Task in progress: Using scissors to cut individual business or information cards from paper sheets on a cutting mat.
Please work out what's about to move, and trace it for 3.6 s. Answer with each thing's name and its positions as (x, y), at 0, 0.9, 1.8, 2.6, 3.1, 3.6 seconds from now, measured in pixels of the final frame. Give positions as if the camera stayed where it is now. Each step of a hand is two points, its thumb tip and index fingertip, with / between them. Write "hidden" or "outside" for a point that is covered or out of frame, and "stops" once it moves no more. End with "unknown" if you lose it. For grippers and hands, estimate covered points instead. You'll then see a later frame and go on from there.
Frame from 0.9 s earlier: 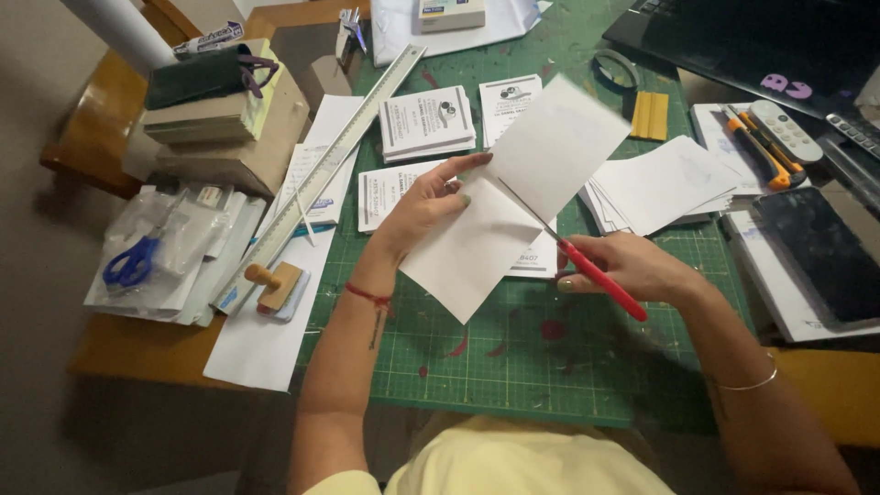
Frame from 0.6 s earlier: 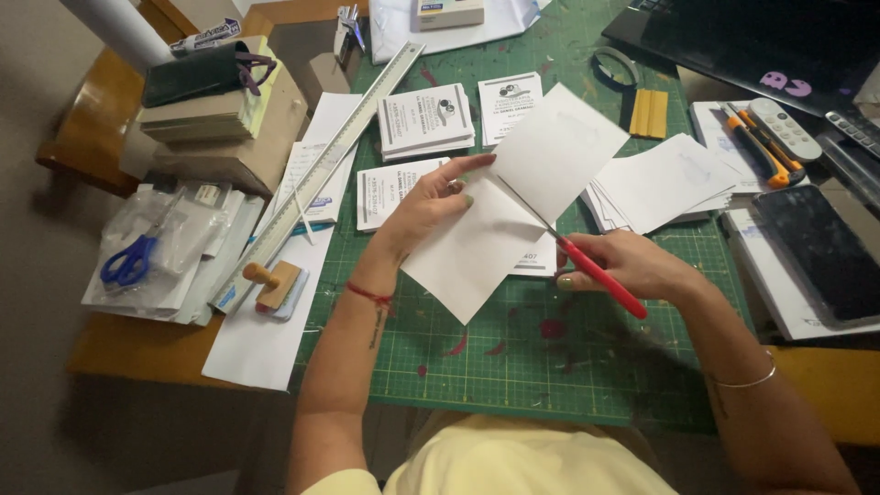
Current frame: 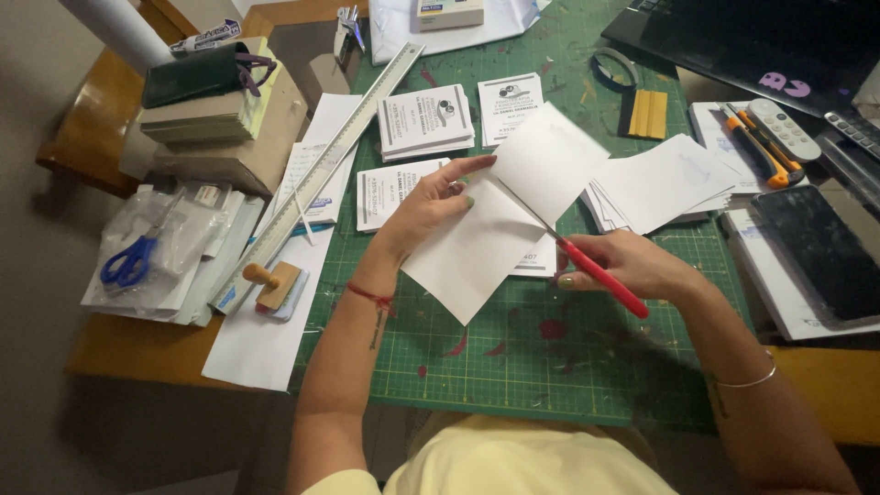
red-handled scissors: (575, 254) (580, 250) (579, 247) (579, 247) (587, 248) (679, 185)
white paper sheet: (470, 252) (472, 251) (480, 257) (489, 262) (487, 255) (501, 277)
white paper card: (549, 162) (552, 156) (551, 165) (539, 170) (527, 159) (606, 150)
left hand: (463, 205)/(485, 156) (462, 206)/(485, 155) (475, 212)/(501, 160) (481, 220)/(507, 170) (473, 212)/(495, 152) (498, 227)/(525, 177)
right hand: (560, 282)/(565, 274) (569, 272)/(573, 275) (570, 272)/(573, 273) (571, 271)/(576, 274) (586, 271)/(588, 272) (676, 160)/(635, 180)

